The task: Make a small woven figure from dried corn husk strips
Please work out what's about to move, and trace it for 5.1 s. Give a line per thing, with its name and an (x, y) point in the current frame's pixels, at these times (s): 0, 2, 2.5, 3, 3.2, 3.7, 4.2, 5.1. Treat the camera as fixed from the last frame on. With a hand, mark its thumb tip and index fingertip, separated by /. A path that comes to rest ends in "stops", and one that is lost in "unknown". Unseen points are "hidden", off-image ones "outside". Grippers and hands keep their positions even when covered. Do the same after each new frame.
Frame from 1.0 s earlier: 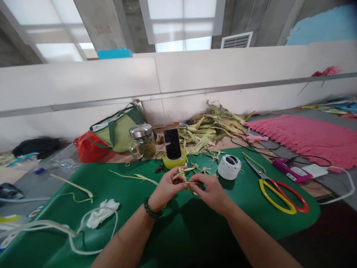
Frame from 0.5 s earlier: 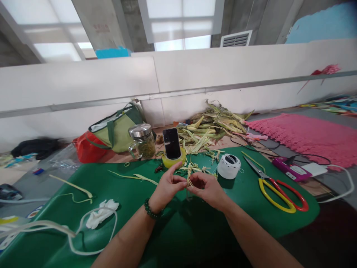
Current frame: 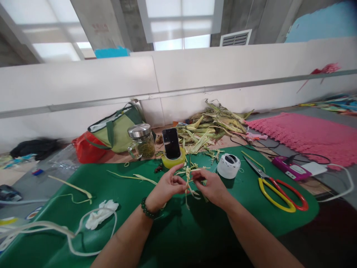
small woven corn husk figure: (188, 179) (163, 163) (166, 164) (171, 168) (172, 168) (172, 170) (173, 170) (177, 172)
white thread spool: (228, 166) (228, 166) (228, 166) (228, 166) (228, 166) (250, 166) (255, 167) (255, 167)
left hand: (191, 187)/(184, 164) (172, 163)/(167, 156) (176, 166)/(169, 155) (183, 172)/(177, 159) (184, 173)/(178, 161) (184, 173)/(180, 164) (184, 175)/(180, 163) (185, 176)/(181, 174)

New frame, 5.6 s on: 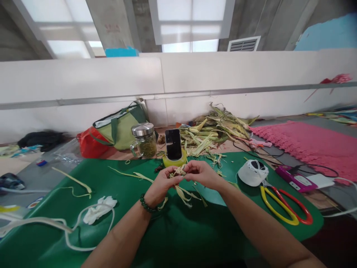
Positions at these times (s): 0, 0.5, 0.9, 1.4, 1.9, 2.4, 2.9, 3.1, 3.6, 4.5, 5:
small woven corn husk figure: (179, 172) (177, 171) (178, 172) (178, 172) (177, 172) (177, 172) (180, 174) (183, 178) (192, 187) (155, 166) (85, 166)
long green corn husk strip: (211, 192) (211, 192) (212, 184) (214, 175) (207, 178) (229, 167) (214, 181) (208, 186) (211, 179) (193, 169) (134, 162)
tangled clump of husk scraps: hidden hidden (216, 176) (219, 168) (225, 178) (232, 189) (227, 191) (225, 192) (221, 194) stops
left hand: (185, 176)/(182, 173) (184, 172)/(181, 173) (185, 173)/(181, 176) (184, 174)/(181, 175) (182, 173)/(180, 174) (182, 172)/(180, 174) (184, 176)/(182, 176) (188, 181)/(185, 179) (202, 194)/(196, 193) (161, 169)/(157, 169) (91, 168)/(87, 168)
right hand: (184, 178)/(186, 172) (202, 156)/(207, 163) (208, 156)/(208, 152) (219, 157)/(213, 159) (215, 179)/(210, 175) (228, 169)/(234, 175) (212, 185)/(208, 185) (218, 182)/(211, 178) (224, 173)/(219, 171) (247, 173)/(238, 169) (221, 180)/(219, 179)

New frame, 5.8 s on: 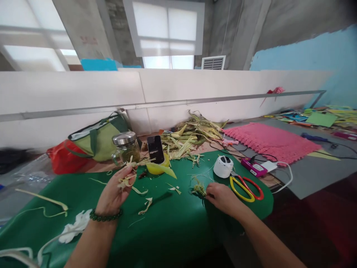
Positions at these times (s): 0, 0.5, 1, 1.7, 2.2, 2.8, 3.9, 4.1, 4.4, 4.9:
small woven corn husk figure: (127, 173) (147, 173) (152, 175) (159, 183) (170, 164) (167, 165) (163, 171) (161, 170) (161, 168) (165, 171)
long green corn husk strip: (166, 170) (174, 182) (174, 183) (174, 180) stops
tangled clump of husk scraps: (199, 191) (191, 190) (196, 159) (203, 162) stops
left hand: (135, 168)/(135, 165) (153, 169)/(149, 170) (157, 174)/(156, 175) (163, 178)/(164, 171) (178, 169)/(177, 161) (170, 157)/(172, 164) (167, 172)/(164, 163) (166, 172)/(163, 161) (165, 170)/(164, 168) (169, 174)/(170, 173)
right hand: (208, 195)/(208, 200) (204, 194)/(202, 199) (202, 154)/(202, 155) (176, 163)/(177, 162) (191, 154)/(192, 155) (174, 166)/(170, 166) (172, 169)/(171, 166) (168, 170)/(172, 172) (167, 176)/(170, 179) (168, 169)/(169, 171)

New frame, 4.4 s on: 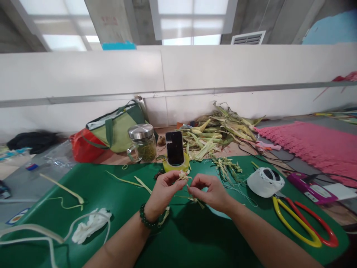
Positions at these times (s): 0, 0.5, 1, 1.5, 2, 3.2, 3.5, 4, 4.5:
small woven corn husk figure: (183, 176) (188, 181) (189, 183) stops
left hand: (189, 181)/(187, 177) (194, 187)/(194, 183) (195, 186)/(194, 187) (193, 186)/(193, 188) (195, 186)/(193, 189) (192, 185)/(191, 190) (189, 187)/(193, 189) (189, 187)/(192, 189) (193, 189)/(193, 189)
right hand: (189, 187)/(193, 191) (193, 179)/(193, 181) (196, 180)/(197, 182) (195, 183)/(195, 188) (196, 182)/(195, 184) (197, 180)/(198, 185) (194, 184)/(193, 187) stops

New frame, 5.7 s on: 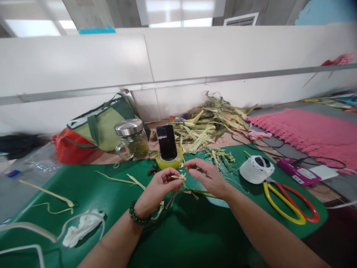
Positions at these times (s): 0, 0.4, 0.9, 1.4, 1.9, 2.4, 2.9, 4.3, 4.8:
left hand: (187, 181)/(181, 179) (186, 179)/(180, 177) (182, 177)/(180, 173) (185, 182)/(181, 177) (183, 181)/(181, 179) (182, 175)/(177, 174) stops
right hand: (190, 171)/(184, 168) (184, 178)/(182, 170) (196, 173)/(192, 174) (184, 174)/(183, 177) (183, 176)/(185, 181) (184, 175)/(184, 180) (185, 171)/(188, 176) (181, 173)/(186, 179) (181, 176)/(186, 178)

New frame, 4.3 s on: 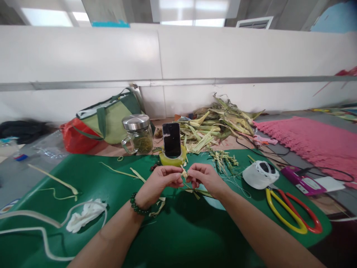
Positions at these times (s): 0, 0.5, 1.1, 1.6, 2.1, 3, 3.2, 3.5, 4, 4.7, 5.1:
right hand: (186, 171)/(190, 177) (185, 174)/(190, 176) (185, 173)/(188, 176) (187, 173)/(189, 175) (187, 173)/(188, 175) (187, 174)/(187, 173) (188, 173)/(187, 171) stops

